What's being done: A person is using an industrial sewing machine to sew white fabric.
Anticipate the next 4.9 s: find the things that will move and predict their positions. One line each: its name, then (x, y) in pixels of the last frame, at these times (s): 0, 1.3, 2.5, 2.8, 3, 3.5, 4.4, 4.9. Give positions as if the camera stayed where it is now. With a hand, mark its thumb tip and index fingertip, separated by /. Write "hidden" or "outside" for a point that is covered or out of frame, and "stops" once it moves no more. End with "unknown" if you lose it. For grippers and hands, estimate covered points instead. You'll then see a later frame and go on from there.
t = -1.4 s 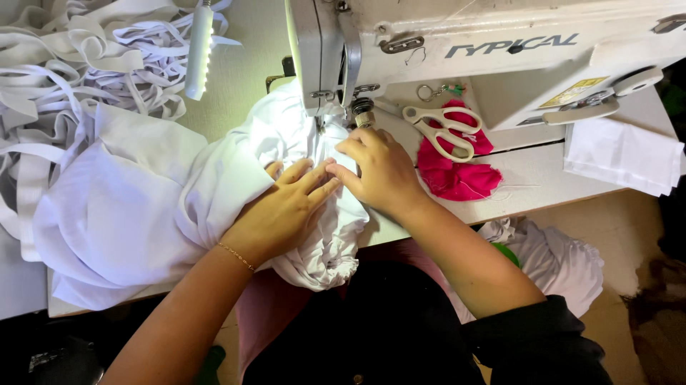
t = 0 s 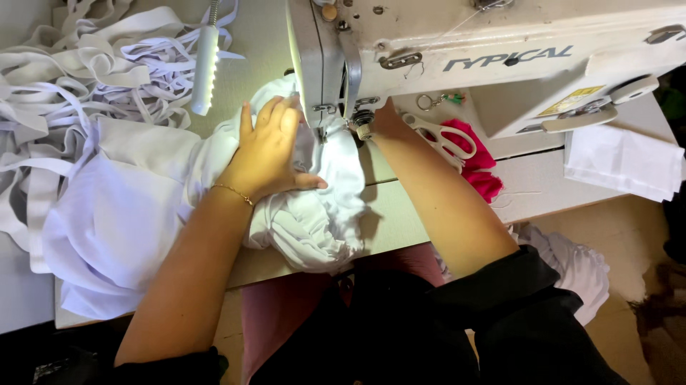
white garment with gathered elastic waistband: (252, 190) (249, 185) (248, 194) (250, 196) (252, 193) (252, 190) (263, 169) (274, 168)
left hand: (322, 186)/(301, 125) (334, 220)/(322, 188) (344, 274)/(315, 269) (332, 277)/(292, 279) (322, 273)/(277, 285) (324, 208)/(301, 197) (272, 78)/(261, 87) (265, 59)/(249, 57)
right hand: (353, 106)/(368, 87) (357, 149)/(352, 136) (355, 195)/(339, 180) (371, 169)/(360, 170) (380, 159)/(372, 159) (345, 166)/(349, 144) (347, 126)/(343, 118) (355, 124)/(360, 129)

